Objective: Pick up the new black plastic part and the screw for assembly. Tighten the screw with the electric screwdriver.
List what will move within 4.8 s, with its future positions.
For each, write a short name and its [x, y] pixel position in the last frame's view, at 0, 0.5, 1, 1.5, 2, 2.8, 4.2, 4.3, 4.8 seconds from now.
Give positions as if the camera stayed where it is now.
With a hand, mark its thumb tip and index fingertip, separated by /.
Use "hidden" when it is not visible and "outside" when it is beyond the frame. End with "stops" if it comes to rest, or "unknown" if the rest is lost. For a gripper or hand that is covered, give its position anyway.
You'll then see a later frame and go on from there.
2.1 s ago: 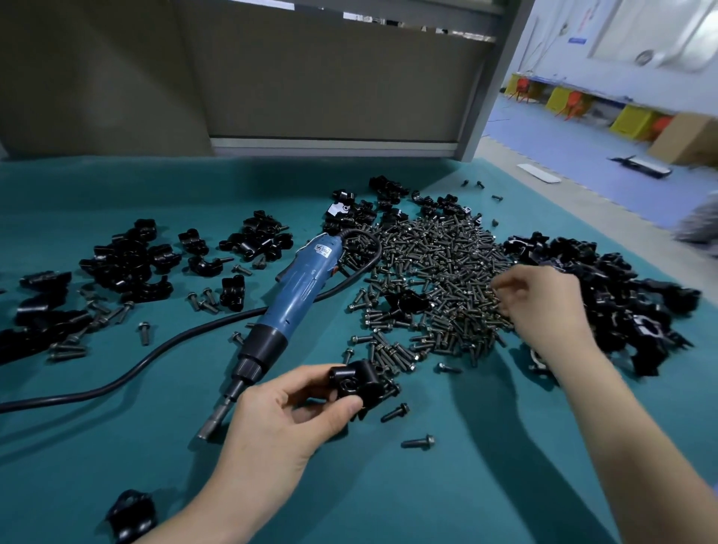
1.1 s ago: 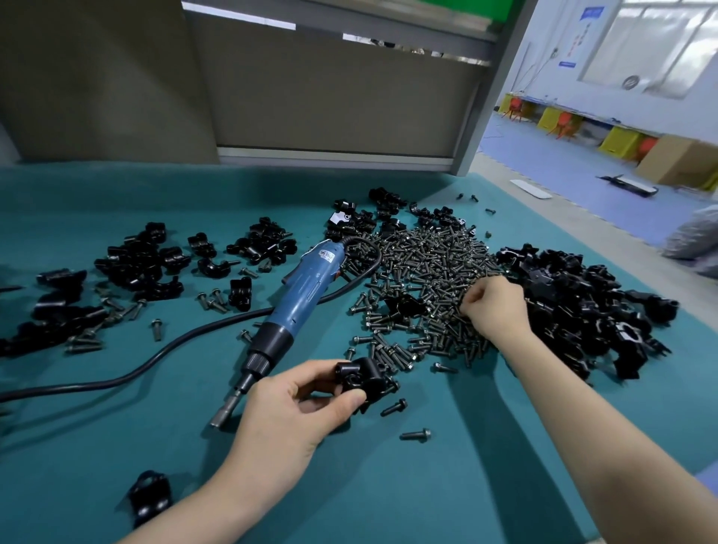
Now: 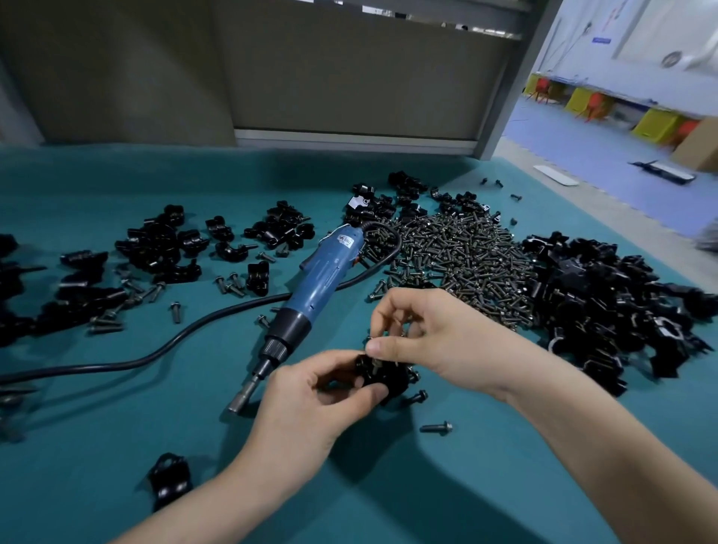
blue electric screwdriver: [309, 296] [309, 296] [309, 296] [309, 296] [309, 296] [309, 296] [309, 296] [310, 293] [357, 225]
black plastic clamp: [383, 374] [383, 368] [381, 365] [382, 364] [382, 365] [387, 370] [181, 315] [186, 318] [193, 325]
metal screw: hidden hidden hidden [400, 332] [403, 329] [399, 349] hidden hidden hidden
left hand: [388, 394]/[388, 357] [386, 392]/[384, 356] [386, 390]/[384, 353] [384, 387]/[384, 353] [385, 389]/[384, 352] [394, 392]/[388, 354] [186, 292]/[217, 307] [190, 294]/[224, 311] [217, 303]/[229, 325]
right hand: [362, 345]/[372, 342] [508, 268]/[486, 269] [482, 288]/[474, 281] [395, 339]/[392, 325] [407, 339]/[405, 326] [411, 349]/[406, 356] [326, 232]/[352, 257] [303, 262]/[339, 274] [356, 186]/[344, 183]

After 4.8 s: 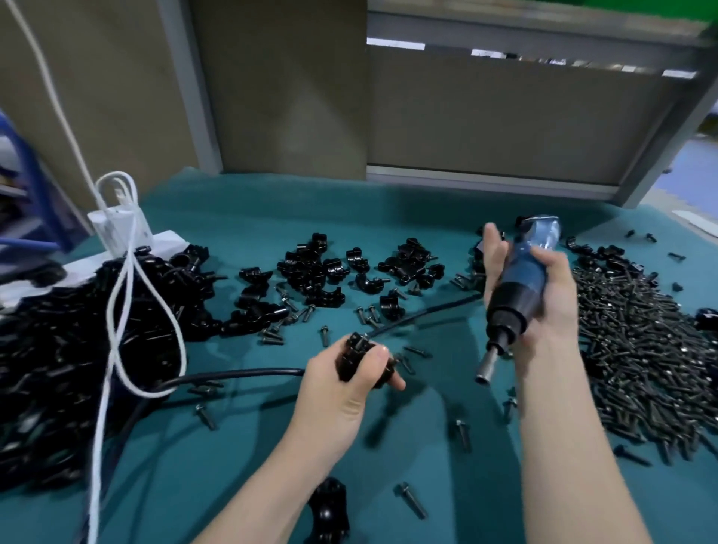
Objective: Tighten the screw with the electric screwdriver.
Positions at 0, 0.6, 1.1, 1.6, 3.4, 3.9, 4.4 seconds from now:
blue electric screwdriver: [519, 283] [532, 274] [528, 262] [526, 266] hidden hidden [550, 260]
black plastic clamp: [363, 360] [373, 374] [365, 369] [370, 372] [380, 400] [374, 395] [375, 393]
left hand: [393, 346]/[388, 364] [404, 383]/[405, 378] [397, 370]/[392, 385] [403, 373]/[392, 386] [415, 376]/[417, 415] [401, 359]/[405, 395] [390, 353]/[387, 387]
right hand: [520, 242]/[499, 234] [555, 225]/[541, 224] [552, 219]/[534, 210] [543, 224]/[531, 217] unknown

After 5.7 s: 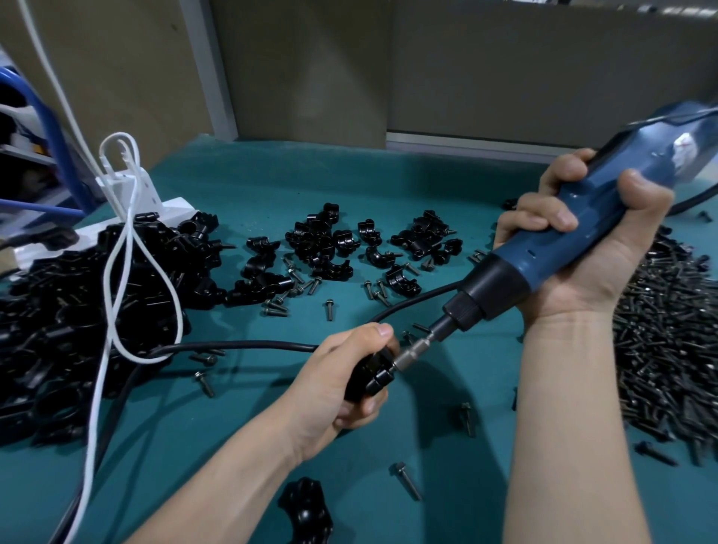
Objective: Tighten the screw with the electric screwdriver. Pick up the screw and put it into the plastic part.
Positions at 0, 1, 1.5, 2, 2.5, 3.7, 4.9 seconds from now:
blue electric screwdriver: [555, 241] [541, 241] [565, 267] [638, 282] [471, 324] [474, 302] [539, 250]
black plastic clamp: [369, 374] [364, 371] [371, 368] [378, 366] [365, 333] [386, 352] [376, 358]
right hand: [606, 180]/[578, 161] [592, 186]/[565, 170] [652, 171]/[607, 144] outside [464, 256]/[473, 280] [391, 316]/[423, 350] [546, 197]/[531, 190]

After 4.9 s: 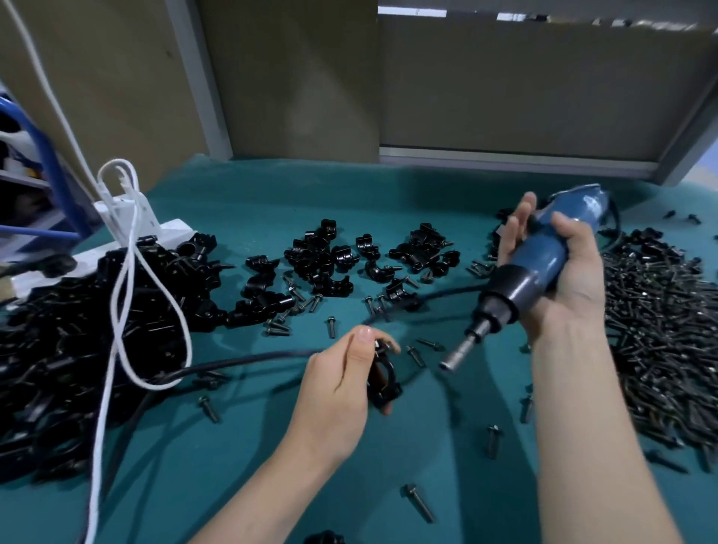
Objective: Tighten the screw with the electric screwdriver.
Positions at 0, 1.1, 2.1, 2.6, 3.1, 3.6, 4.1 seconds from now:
blue electric screwdriver: [536, 261] [516, 290] [520, 282] [514, 287] [510, 292] [515, 285] [531, 290]
black plastic clamp: [381, 376] [372, 378] [363, 374] [369, 374] [373, 377] [356, 368] [363, 377]
left hand: [365, 329]/[402, 353] [354, 325]/[358, 385] [336, 331]/[355, 380] [347, 331]/[348, 388] [352, 335]/[353, 391] [336, 321]/[331, 373] [358, 348]/[382, 408]
right hand: [540, 210]/[525, 203] [544, 244]/[534, 245] [541, 233]/[528, 236] unknown

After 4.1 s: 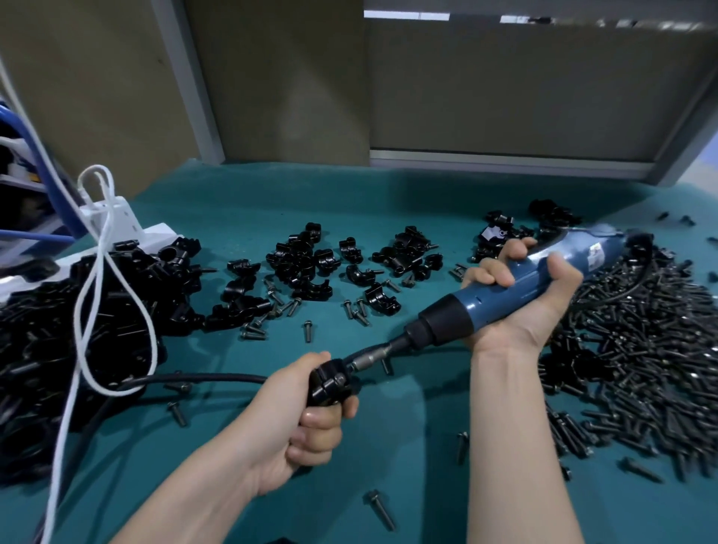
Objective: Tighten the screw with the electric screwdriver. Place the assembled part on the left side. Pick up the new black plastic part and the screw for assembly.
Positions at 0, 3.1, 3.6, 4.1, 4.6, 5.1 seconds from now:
blue electric screwdriver: [499, 295] hidden [470, 327] stops
black plastic clamp half: hidden hidden [581, 187] [514, 421] [470, 470] [475, 479]
black plastic clamp half: hidden hidden [628, 170] [600, 414] [500, 470] [491, 473]
left hand: [329, 353]/[347, 415] [531, 235]/[517, 228] [630, 187]/[619, 188] [562, 447]/[544, 416] [496, 508]/[482, 425] [487, 524]/[500, 454]

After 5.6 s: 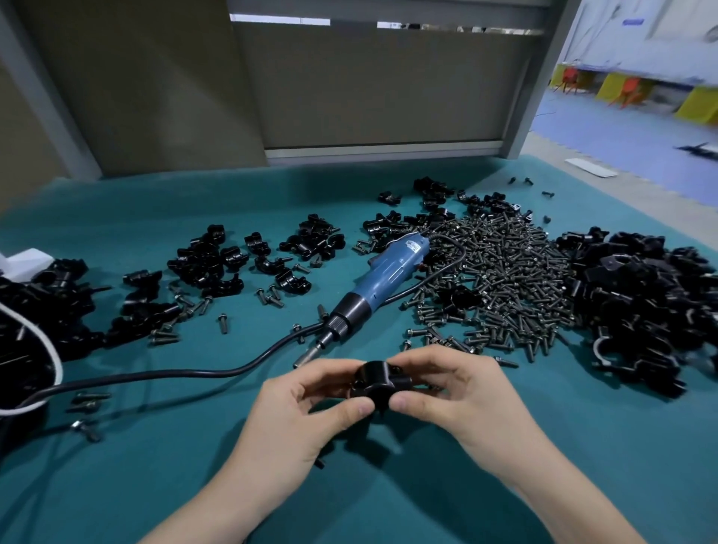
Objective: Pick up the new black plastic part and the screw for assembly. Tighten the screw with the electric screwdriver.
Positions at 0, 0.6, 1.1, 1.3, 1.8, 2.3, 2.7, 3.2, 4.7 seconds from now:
black plastic clamp half: [368, 387] [372, 391] [374, 395] [375, 393] [372, 387] [360, 395] [340, 400] [350, 367] [287, 374]
black plastic clamp half: [383, 379] [385, 382] [387, 387] [387, 384] [383, 379] [371, 395] [349, 396] [362, 360] [296, 364]
metal screw: hidden hidden hidden hidden hidden [370, 384] [360, 373] [349, 361] [304, 350]
left hand: [373, 413]/[377, 363] [375, 417]/[381, 366] [375, 423]/[383, 374] [372, 420]/[381, 371] [375, 409]/[381, 366] [382, 415]/[380, 380] [373, 412]/[375, 393] [357, 387]/[357, 350] [330, 363]/[328, 351]
right hand: [386, 408]/[385, 375] [386, 410]/[386, 378] [386, 418]/[390, 387] [485, 342]/[484, 336] [521, 321]/[516, 318] [382, 377]/[363, 377] [367, 406]/[361, 400] [375, 367]/[355, 352] [354, 259]/[413, 254]

